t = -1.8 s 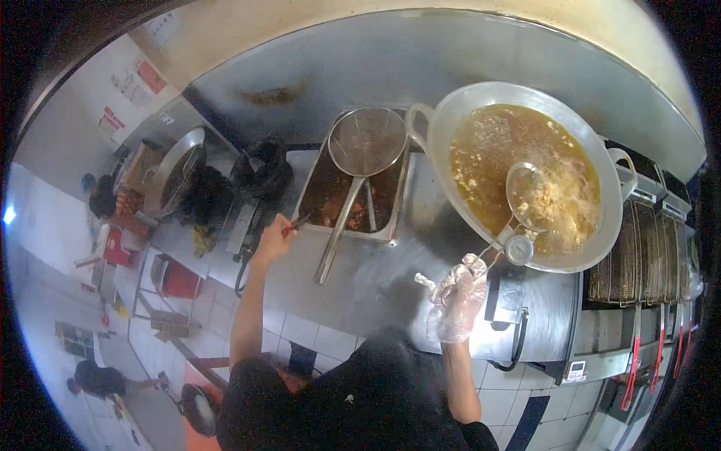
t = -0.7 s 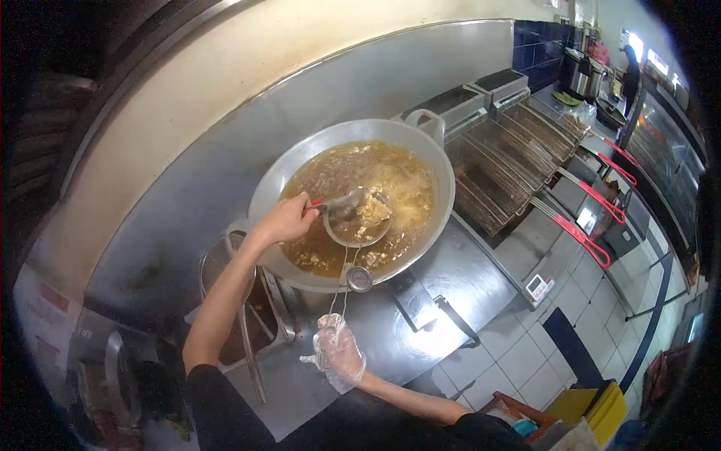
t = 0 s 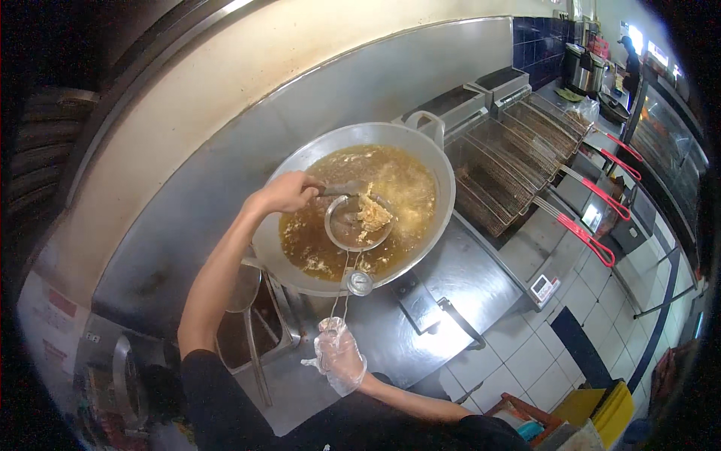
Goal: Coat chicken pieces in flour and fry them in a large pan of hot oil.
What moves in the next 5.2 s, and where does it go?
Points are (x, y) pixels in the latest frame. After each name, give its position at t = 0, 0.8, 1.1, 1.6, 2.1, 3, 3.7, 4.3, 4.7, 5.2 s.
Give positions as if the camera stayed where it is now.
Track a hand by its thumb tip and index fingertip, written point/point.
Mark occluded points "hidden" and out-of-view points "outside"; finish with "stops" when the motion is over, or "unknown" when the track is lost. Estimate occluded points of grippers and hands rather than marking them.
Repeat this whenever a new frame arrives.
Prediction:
red-handled metal tongs: (338, 189) (312, 200) (319, 209) (309, 212) (303, 219) (260, 232) (213, 345) (228, 365) (223, 381) hidden
round mesh skimmer with wire handle: (358, 222) (353, 225) (357, 225) (356, 227) (328, 234) (289, 250) (212, 284) (189, 320) (220, 324) hidden
golden fried chicken piece: (373, 214) (369, 216) (375, 219) (370, 217) (343, 226) (314, 235) hidden hidden hidden hidden
left hand: (314, 191)/(318, 185) (284, 206)/(291, 201) (289, 215)/(297, 214) (281, 219)/(290, 218) (283, 229)/(279, 213) (243, 258)/(234, 243) (219, 361)/(218, 356) (234, 373)/(230, 369) (283, 392)/(286, 383) outside
right hand: (319, 341)/(321, 327) (319, 336)/(322, 326) (323, 333)/(325, 324) (327, 333)/(327, 323) (342, 327)/(335, 321) (360, 310)/(356, 306) (284, 369)/(285, 367) (237, 349)/(248, 354) (339, 382)/(337, 362) (548, 436)/(566, 426)

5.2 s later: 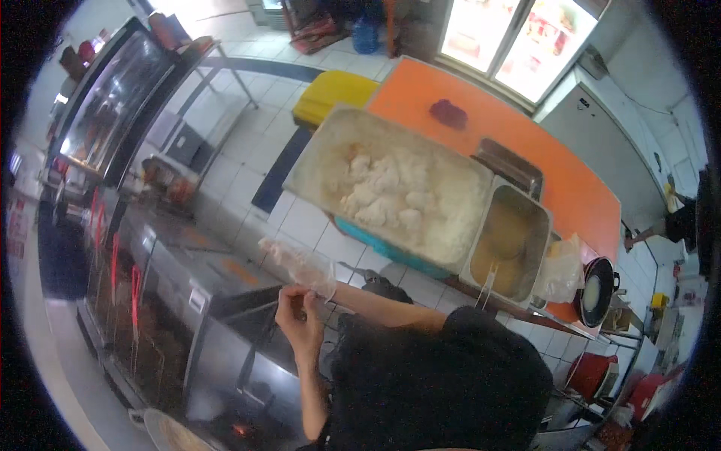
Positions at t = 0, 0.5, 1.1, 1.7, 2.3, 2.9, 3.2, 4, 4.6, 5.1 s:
clear plastic glove: hidden hidden hidden (119, 28) (119, 27) (114, 26) (118, 19) (122, 81) (156, 166) (203, 236)
left hand: (311, 292)/(307, 290) (287, 157)/(290, 158) (161, 73)/(164, 70) (116, 33)/(115, 32) (117, 32)/(115, 34) (109, 26)/(107, 29) (118, 20)/(117, 23) (122, 78)/(124, 83) (162, 163)/(170, 159) (217, 224)/(214, 235)
right hand: (283, 268)/(269, 248) (318, 124)/(317, 115) (294, 104)/(291, 108) (247, 55)/(246, 58) (212, 13)/(211, 15) (136, 11)/(136, 11) (127, 24)/(127, 24) (124, 86)/(123, 88) (158, 168)/(160, 172) (198, 240)/(201, 247)

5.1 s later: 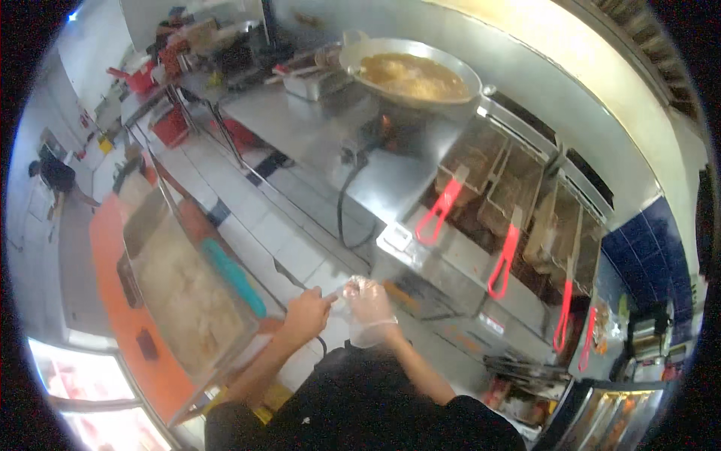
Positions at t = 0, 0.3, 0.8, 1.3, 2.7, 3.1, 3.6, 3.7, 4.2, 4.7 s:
clear plastic glove: (344, 293) (305, 237) (275, 185) (276, 165) hidden hidden hidden hidden hidden hidden
pile of floured chicken pieces: (189, 302) (189, 302) (189, 302) (189, 302) (189, 302) (204, 302) (218, 320) (212, 314) (219, 305) (212, 322)
left hand: (326, 306)/(333, 295) (308, 244)/(310, 241) (287, 208)/(292, 197) (282, 167)/(285, 159) (142, 278)/(141, 280) (208, 348)/(216, 360) (216, 345)/(221, 359) (205, 347)/(213, 358) (222, 348)/(233, 362) (217, 323)/(223, 335)
right hand: (351, 289)/(351, 283) (306, 227)/(307, 231) (263, 170)/(269, 173) (333, 169)/(330, 172) (180, 270)/(182, 274) (190, 283)/(186, 276) (193, 312)/(200, 316) (179, 303)/(185, 302) (186, 291)/(192, 294) (202, 307)/(208, 313)

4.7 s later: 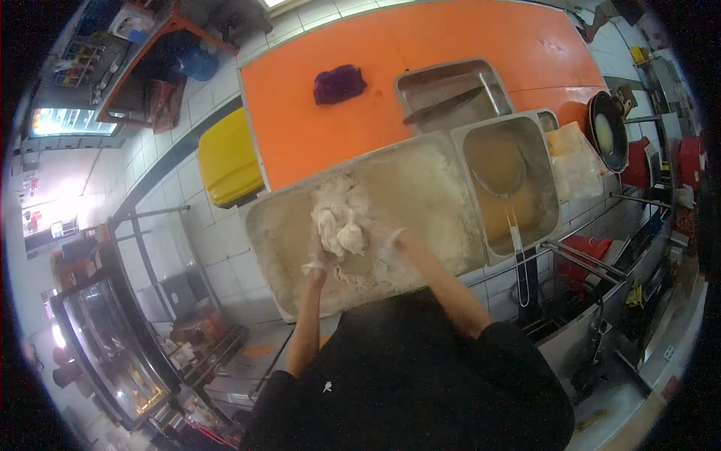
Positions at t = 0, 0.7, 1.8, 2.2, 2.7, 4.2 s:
pile of floured chicken pieces: (341, 223) (362, 225) (357, 227) (358, 216) (353, 223) (365, 233)
left hand: (334, 234)/(325, 222) (325, 229)/(334, 223) (327, 225)/(329, 217) (342, 226)/(328, 215) (334, 227)/(314, 220) (362, 219)/(351, 208)
right hand: (356, 230)/(355, 223) (382, 242)/(385, 224) (378, 219)/(381, 213) (362, 219)/(368, 199) (359, 232)/(378, 207) (355, 194)/(378, 172)

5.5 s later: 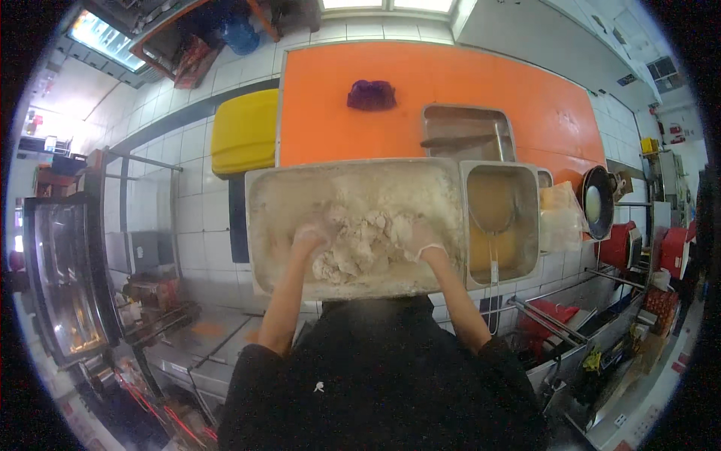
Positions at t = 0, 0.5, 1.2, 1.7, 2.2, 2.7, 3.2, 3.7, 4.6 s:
handful of floured chicken: hidden (333, 244) (315, 241) (302, 208) (323, 219) (342, 211) (275, 250) (297, 257) outside
handful of floured chicken: (402, 231) (393, 244) (392, 230) (409, 209) (362, 205) (372, 205) (348, 220) (363, 246) outside
left hand: (345, 225)/(327, 203) (343, 252)/(350, 223) (304, 245)/(302, 234) (310, 197)/(306, 194) (329, 207)/(329, 204) (327, 223)/(322, 218) (284, 251)/(279, 233) (303, 252)/(294, 240) outside
right hand: (401, 237)/(410, 225) (412, 252)/(415, 240) (397, 229)/(400, 226) (388, 209)/(392, 209) (363, 200)/(368, 194) (372, 212)/(368, 200) (352, 237)/(334, 222) (355, 264)/(331, 242) outside

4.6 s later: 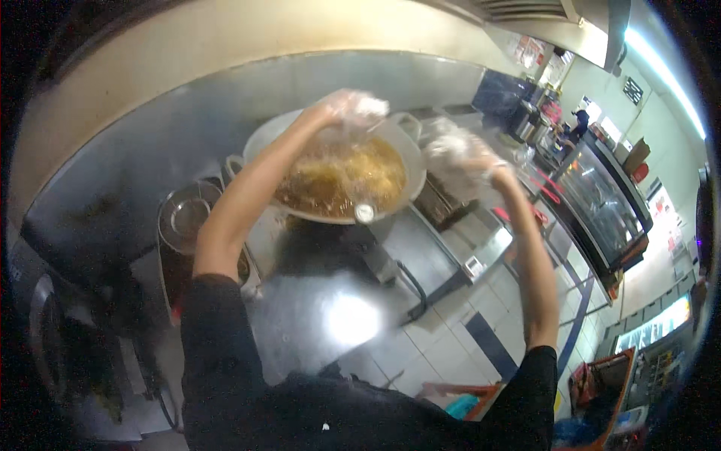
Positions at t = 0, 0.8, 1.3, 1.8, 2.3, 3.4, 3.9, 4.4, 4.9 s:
pile of floured chicken pieces: (481, 437) (481, 437) (481, 437) (481, 437) (481, 437) (486, 433) (489, 438) (492, 449) outside
handful of floured chicken: (366, 110) (307, 152) hidden hidden hidden hidden hidden hidden hidden
handful of floured chicken: (448, 151) (340, 193) hidden hidden hidden hidden hidden hidden hidden
left hand: (367, 123)/(371, 109) (309, 138)/(310, 122) (484, 52)/(500, 16) (541, 415)/(543, 414) (490, 416)/(495, 411) (493, 426)/(483, 424) (481, 432)/(477, 431) (500, 428)/(486, 427) (500, 432)/(493, 430)
right hand: (448, 155)/(442, 138) (330, 188)/(328, 172) (496, 141)/(490, 120) (518, 420)/(519, 416) (451, 447)/(440, 450) (484, 442)/(471, 438) (481, 447)/(473, 449) outside outside

